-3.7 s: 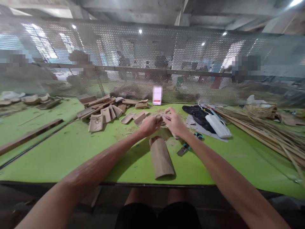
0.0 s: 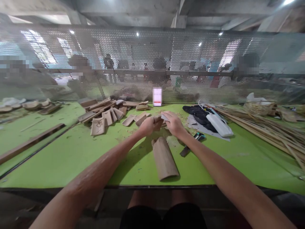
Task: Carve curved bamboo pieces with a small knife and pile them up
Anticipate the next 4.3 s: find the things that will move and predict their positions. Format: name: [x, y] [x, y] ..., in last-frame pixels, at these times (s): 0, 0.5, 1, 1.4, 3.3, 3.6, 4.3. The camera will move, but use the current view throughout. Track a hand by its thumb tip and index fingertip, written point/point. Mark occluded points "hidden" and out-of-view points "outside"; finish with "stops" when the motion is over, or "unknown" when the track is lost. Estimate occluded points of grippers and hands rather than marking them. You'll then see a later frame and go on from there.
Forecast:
small grey sandpaper piece: [164, 118] [167, 118] [159, 121] [158, 120] [164, 117] [162, 117] hidden
right hand: [165, 120]/[159, 114] [167, 117]/[164, 110] [161, 122]/[156, 114] [161, 123]/[154, 114] [162, 116]/[159, 110] [161, 116]/[158, 110] unknown

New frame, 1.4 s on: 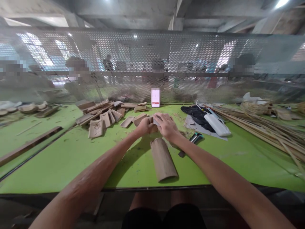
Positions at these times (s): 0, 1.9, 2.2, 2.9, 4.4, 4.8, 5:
small curved bamboo piece: [152, 122] hidden hidden [158, 125] [161, 127] stops
small grey sandpaper piece: [156, 121] [162, 117] [160, 118] hidden [165, 120] stops
right hand: [159, 123]/[153, 115] [160, 117]/[157, 111] [159, 117]/[156, 111] unknown

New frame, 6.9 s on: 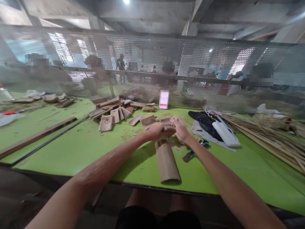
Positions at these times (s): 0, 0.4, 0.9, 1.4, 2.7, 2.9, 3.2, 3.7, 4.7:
left hand: [173, 134]/[173, 130] [173, 133]/[174, 129] [172, 133]/[173, 130] [172, 134]/[172, 131] [171, 136]/[171, 133] [171, 136]/[171, 133] [171, 136]/[170, 133] stops

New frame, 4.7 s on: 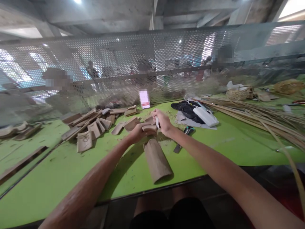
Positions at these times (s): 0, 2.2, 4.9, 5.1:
small grey sandpaper piece: [157, 122] [145, 122] hidden hidden
right hand: [153, 116]/[155, 118] [144, 125]/[135, 121] [143, 128]/[144, 133] [145, 124]/[146, 129]

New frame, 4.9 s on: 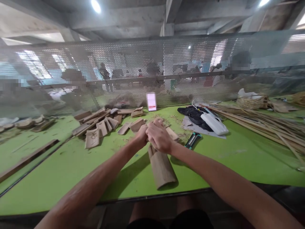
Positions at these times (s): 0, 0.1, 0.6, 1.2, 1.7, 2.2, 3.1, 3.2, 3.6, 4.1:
small curved bamboo piece: hidden [150, 133] [150, 130] [157, 132] [156, 128] [154, 127] [156, 122] [157, 125] [158, 128] [157, 132]
small grey sandpaper piece: hidden hidden [160, 127] [164, 130] [164, 127] [166, 129] [169, 125] [168, 126] [166, 126] [162, 125]
right hand: [149, 131]/[150, 136] [152, 128]/[152, 133] [155, 124]/[158, 127] [163, 119]/[166, 126] [164, 117]/[167, 126] [169, 112]/[171, 122] [168, 113]/[171, 121] [167, 112]/[168, 121] [164, 114]/[166, 125] [161, 115]/[165, 125]

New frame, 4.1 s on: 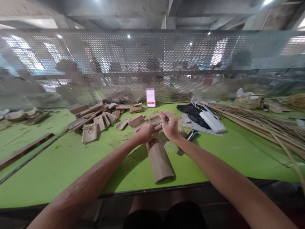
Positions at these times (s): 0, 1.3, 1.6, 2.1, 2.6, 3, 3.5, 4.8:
small curved bamboo piece: [156, 128] [151, 125] [152, 126] [152, 128] [152, 128] [152, 129] [151, 128] [153, 127]
small grey sandpaper piece: [162, 122] [152, 121] [153, 120] [152, 122] [152, 121] [152, 122] [150, 122] [154, 121]
left hand: [161, 129]/[157, 134] [156, 125]/[151, 129] [155, 126]/[151, 129] [155, 128]/[155, 130] stops
right hand: [161, 112]/[165, 122] [154, 122]/[148, 117] [154, 122]/[147, 117] [152, 123]/[147, 115] [153, 124]/[147, 115] [153, 122]/[149, 113] [152, 123]/[146, 115] [153, 121]/[147, 114]

